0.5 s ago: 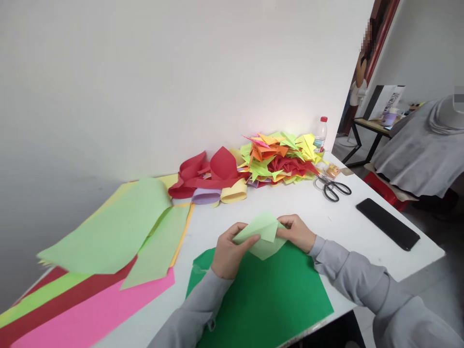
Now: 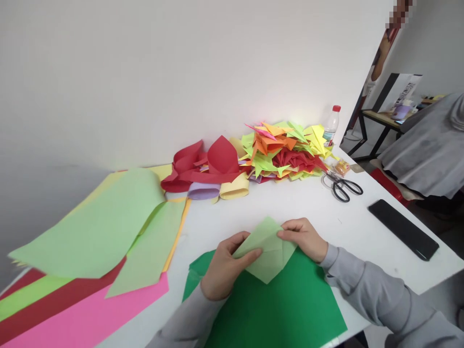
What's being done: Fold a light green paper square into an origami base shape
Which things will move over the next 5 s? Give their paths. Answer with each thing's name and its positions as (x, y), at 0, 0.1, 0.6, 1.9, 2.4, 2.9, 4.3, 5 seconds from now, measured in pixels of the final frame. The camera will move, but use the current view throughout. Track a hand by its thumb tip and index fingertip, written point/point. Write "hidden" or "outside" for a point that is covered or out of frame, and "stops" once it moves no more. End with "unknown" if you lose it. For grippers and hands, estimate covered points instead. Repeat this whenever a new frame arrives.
light green folded origami paper: (268, 250) (268, 254) (269, 286) (272, 286) (270, 300) (272, 293) (277, 270) (282, 262)
left hand: (262, 249)/(259, 246) (258, 256)/(262, 255) (273, 263)/(268, 279) (274, 266)/(272, 279) (274, 275)/(269, 290) (277, 272)/(275, 281) (267, 262)/(257, 271) (262, 259)/(253, 267)
right hand: (276, 235)/(276, 241) (276, 240)/(277, 245) (270, 260)/(278, 263) (272, 260)/(281, 262) (283, 266)/(282, 271) (274, 269)/(282, 270) (277, 251)/(287, 254) (284, 242)/(290, 246)

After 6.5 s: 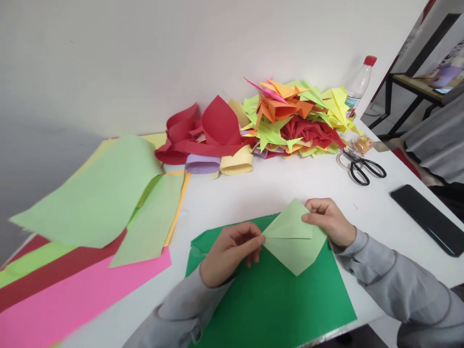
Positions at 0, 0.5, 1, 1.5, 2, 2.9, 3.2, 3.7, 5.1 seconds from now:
light green folded origami paper: (294, 238) (291, 232) (291, 234) (290, 240) (287, 255) (292, 238) (294, 235) (295, 232) (284, 269)
left hand: (269, 238)/(259, 248) (266, 239)/(260, 248) (267, 238)/(262, 245) (274, 245)/(266, 249) (279, 247)/(276, 251) (272, 243)/(262, 247) (268, 240)/(260, 245) (264, 238)/(261, 240) (282, 255)/(287, 253)
right hand: (299, 219)/(306, 222) (295, 231)/(291, 219) (293, 233)/(288, 219) (291, 239)/(288, 228) (281, 243)/(290, 243) (291, 226)/(288, 225) (293, 223)/(292, 222) (295, 218)/(292, 218) (280, 253)/(292, 252)

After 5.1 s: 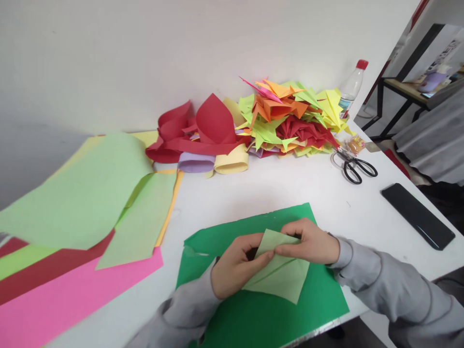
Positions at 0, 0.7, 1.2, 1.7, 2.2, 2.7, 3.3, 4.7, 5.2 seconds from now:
light green folded origami paper: (280, 268) (269, 272) (278, 274) (273, 273) (277, 257) (275, 232) (284, 259) (286, 268) (285, 267)
left hand: (277, 253)/(282, 252) (270, 256)/(273, 257) (277, 252)/(277, 256) (278, 249)/(274, 256) (272, 245)/(272, 246) (265, 232)/(262, 235) (265, 244)/(272, 250) (273, 250)/(267, 260) (277, 249)/(270, 261)
right hand: (276, 251)/(287, 251) (290, 236)/(287, 242) (277, 252)/(286, 253) (278, 247)/(285, 246) (280, 233)/(287, 234) (286, 234)/(284, 226) (286, 240)/(288, 235) (284, 245)/(276, 234) (279, 252)/(274, 235)

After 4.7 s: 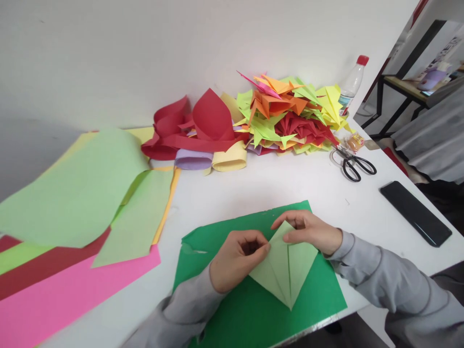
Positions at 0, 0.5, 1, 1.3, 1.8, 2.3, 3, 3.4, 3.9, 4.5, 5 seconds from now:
light green folded origami paper: (285, 265) (284, 264) (285, 260) (283, 265) (275, 270) (269, 261) (275, 246) (276, 245) (276, 245) (273, 246) (273, 251)
left hand: (272, 247)/(266, 257) (275, 246)/(268, 258) (268, 247)/(268, 251) (271, 247)/(269, 256) (277, 252)/(273, 257) (270, 244)/(272, 241) (263, 232)/(264, 234) (258, 230)/(261, 222) (260, 230)/(263, 220) (258, 227)/(261, 223) (266, 233)/(270, 231)
right hand: (282, 243)/(275, 231) (277, 249)/(273, 232) (281, 247)/(274, 228) (276, 250)/(272, 233) (275, 253)/(273, 241) (282, 240)/(277, 230) (283, 226)/(284, 223) (286, 221)/(282, 214) (288, 220)/(283, 217) (287, 222)/(282, 221) (281, 226)/(274, 225)

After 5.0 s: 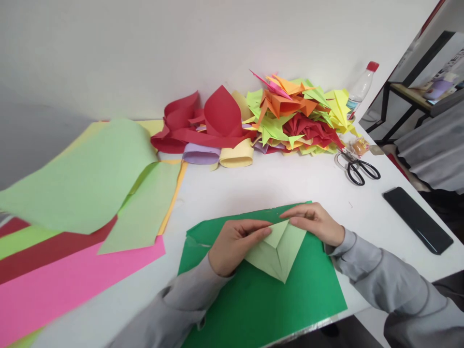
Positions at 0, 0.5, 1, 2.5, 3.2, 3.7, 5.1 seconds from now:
light green folded origami paper: (278, 248) (280, 248) (281, 242) (281, 271) (280, 266) (279, 260) (282, 264)
left hand: (272, 230)/(274, 229) (273, 233)/(275, 229) (273, 228)/(273, 228) (280, 245)/(278, 256) (271, 242)/(280, 243) (266, 233)/(266, 242) (280, 256)/(275, 256)
right hand: (287, 224)/(279, 223) (282, 230)/(283, 233) (285, 222)/(286, 224) (279, 243)/(286, 251) (284, 236)/(281, 244) (286, 229)/(283, 234) (276, 240)/(279, 245)

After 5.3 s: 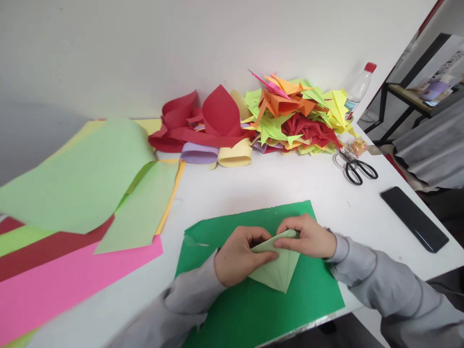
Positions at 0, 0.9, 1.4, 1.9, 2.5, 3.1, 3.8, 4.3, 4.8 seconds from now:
light green folded origami paper: (279, 263) (281, 260) (281, 272) (277, 276) (278, 276) (281, 278) (280, 272) (280, 272) (281, 281)
left hand: (277, 255)/(273, 254) (276, 240)/(276, 248) (277, 245)/(276, 258) (276, 246)/(272, 260) (276, 245)/(270, 258) (276, 248)/(244, 259) (275, 247)/(241, 254) (277, 248)/(273, 260) (276, 250)/(273, 264)
right hand: (272, 245)/(277, 244) (279, 237)/(282, 243) (281, 247)/(285, 252) (281, 251)/(284, 254) (279, 252)/(309, 246) (284, 253)/(310, 242) (284, 253)/(310, 239) (280, 249)/(284, 249) (284, 251)/(287, 258)

